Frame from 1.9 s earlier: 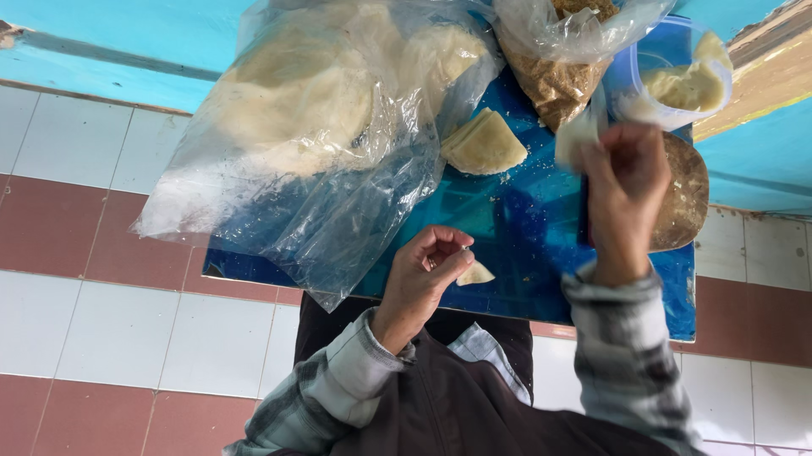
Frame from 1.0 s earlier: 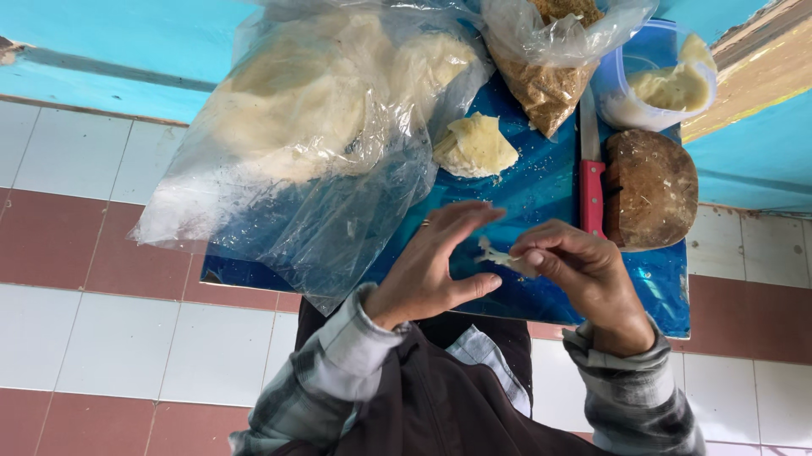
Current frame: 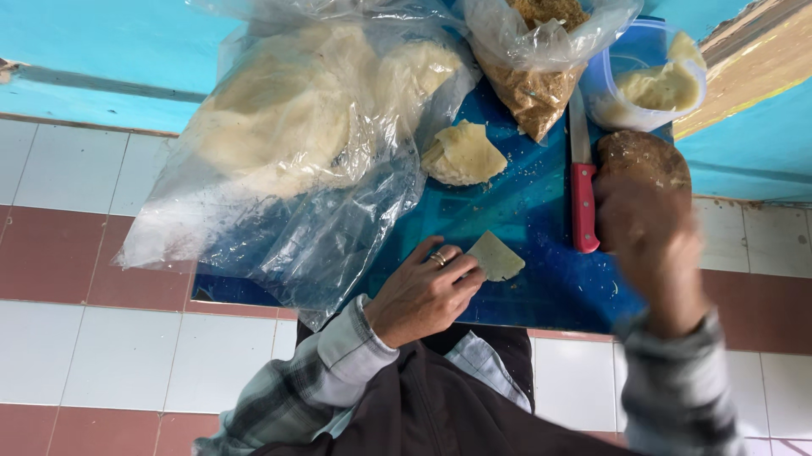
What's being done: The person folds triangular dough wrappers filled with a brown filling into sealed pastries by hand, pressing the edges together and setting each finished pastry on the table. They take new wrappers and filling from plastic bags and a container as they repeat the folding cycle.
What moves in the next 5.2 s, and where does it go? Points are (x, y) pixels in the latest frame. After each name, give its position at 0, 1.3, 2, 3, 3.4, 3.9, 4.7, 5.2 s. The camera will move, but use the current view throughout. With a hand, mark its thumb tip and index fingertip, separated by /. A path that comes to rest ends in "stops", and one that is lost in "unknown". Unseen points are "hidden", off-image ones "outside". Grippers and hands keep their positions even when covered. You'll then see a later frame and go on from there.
small cream plastic spoon: hidden hidden hidden (545, 19) (556, 31) (575, 5) outside (603, 14)
left hand: (474, 290)/(476, 280) (476, 291)/(475, 271) (476, 287)/(462, 277) (476, 286)/(463, 275) (476, 290)/(464, 278) (474, 289)/(463, 277) (467, 282)/(459, 276) (460, 268)/(453, 264)
right hand: (606, 207)/(602, 199) (530, 265)/(501, 227) (532, 259)/(494, 235) (539, 21)/(568, 9) (550, 32)/(574, 11) outside outside (645, 31)/(631, 36)

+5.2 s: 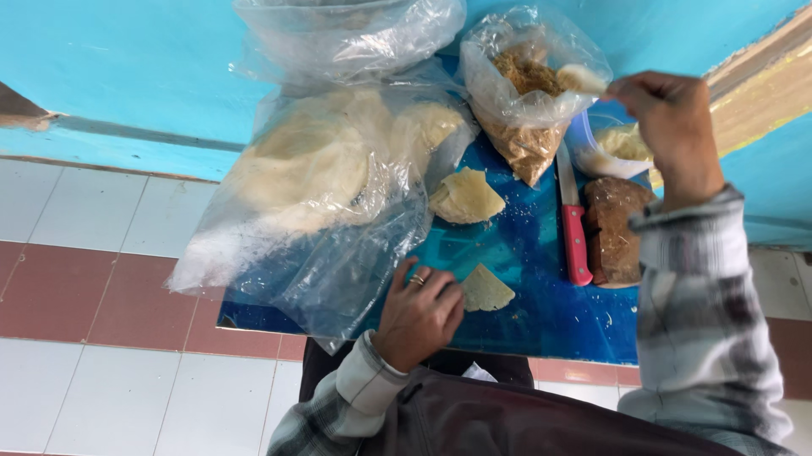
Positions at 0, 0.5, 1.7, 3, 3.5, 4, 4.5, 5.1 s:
triangular dough wrapper: (486, 290) (482, 288) (483, 289) (480, 287) (479, 281) (480, 281) (473, 282) (471, 281)
small cream plastic spoon: (582, 80) (493, 291) (573, 105) (558, 87) (558, 87) (558, 87) (558, 87) hidden
left hand: (464, 300)/(457, 296) (449, 305)/(445, 298) (453, 299)/(449, 296) (474, 302)/(470, 289) (470, 305)/(478, 297) (479, 287)/(470, 272) (452, 297)/(447, 286) (456, 299)/(451, 282)
right hand: (619, 93)/(608, 98) (524, 289)/(523, 280) (612, 125)/(607, 115) (492, 307)/(498, 294) (493, 307)/(490, 292) (491, 294)/(489, 282) (484, 301)/(483, 286) (481, 301)/(480, 288)

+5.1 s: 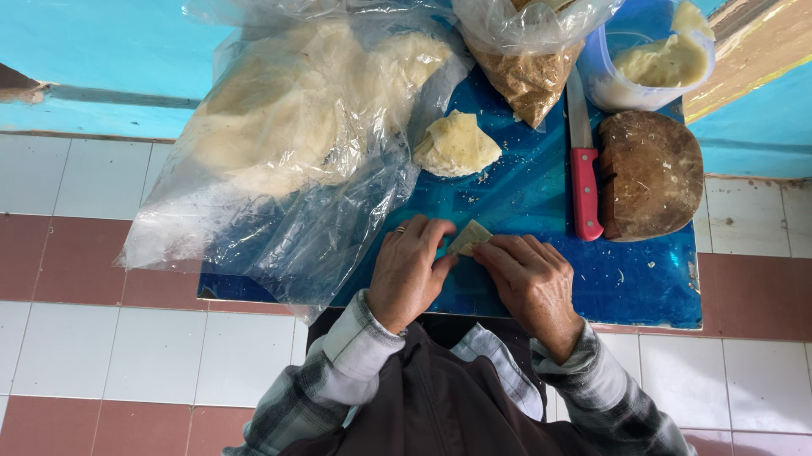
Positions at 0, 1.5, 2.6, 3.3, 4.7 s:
triangular dough wrapper: (469, 239) (476, 232) hidden (488, 213) hidden
left hand: (454, 259)/(448, 241) (473, 233)/(469, 225) (471, 242)/(472, 230) (469, 220)/(471, 210) (382, 32)/outside
right hand: (480, 260)/(479, 247) (484, 252)/(486, 242) (492, 237)/(493, 226) (492, 225)/(492, 203) (466, 169)/(468, 144)

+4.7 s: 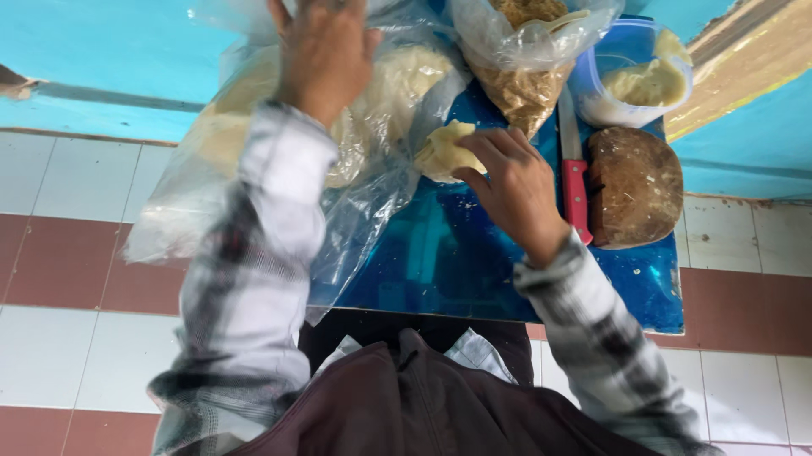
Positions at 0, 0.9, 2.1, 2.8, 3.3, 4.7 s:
triangular dough wrapper: (452, 148) (478, 253) (486, 260) (488, 261) stops
small cream plastic spoon: (566, 20) (566, 20) (566, 20) (566, 20) (566, 20) (549, 14)
left hand: (385, 43)/outside (459, 267)/(466, 261) (460, 293)/(468, 265) stops
right hand: (462, 176)/(465, 152) (504, 275)/(483, 261) (649, 115)/(652, 94) (530, 254)/(501, 241) (528, 259)/(499, 247) (561, 4)/outside

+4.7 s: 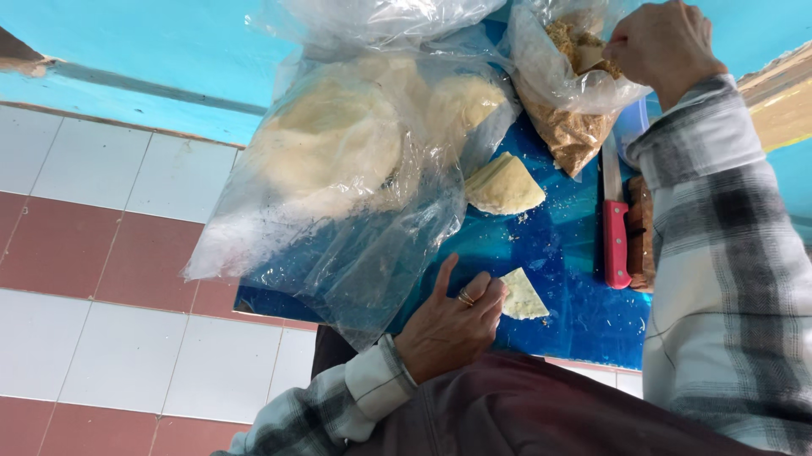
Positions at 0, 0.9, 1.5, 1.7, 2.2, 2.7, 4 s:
small cream plastic spoon: (595, 53) (624, 50) (632, 45) (639, 44) (540, 286) (511, 301) (625, 47)
left hand: (492, 319)/(496, 292) (491, 325)/(497, 302) (489, 323)/(496, 300) (489, 324)/(497, 300) (486, 314)/(489, 304) (480, 301)/(478, 294) (483, 301)/(479, 295)
right hand: (606, 44)/(609, 35) (662, 43)/(656, 41) (675, 33)/(668, 37) (688, 35)/(679, 43) (589, 278)/(583, 272) (558, 332)/(549, 313) (686, 31)/(679, 27)

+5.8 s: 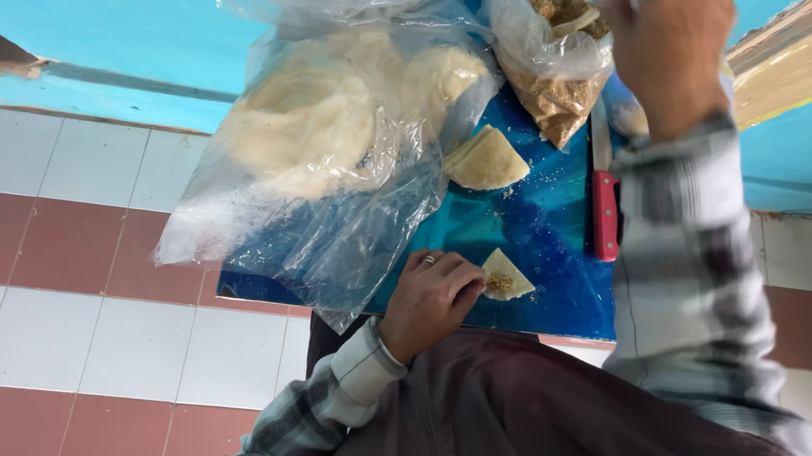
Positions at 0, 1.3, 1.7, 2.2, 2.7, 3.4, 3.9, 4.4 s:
triangular dough wrapper: (504, 276) (492, 272) (492, 269) (494, 274) (493, 269) (493, 262) (496, 260) (493, 254)
left hand: (481, 285)/(477, 282) (483, 279)/(478, 265) (481, 280)/(477, 272) (479, 291)/(486, 275) (477, 290)/(482, 279) (479, 288)/(479, 282) (483, 264)/(482, 260) (481, 271)/(479, 268)
right hand: (622, 21)/(633, 12) (504, 288)/(515, 274) (499, 292)/(513, 275) (496, 300)/(502, 279) (493, 302)/(501, 278) (499, 283)/(500, 268) (496, 282)/(499, 271) (495, 268)/(506, 259)

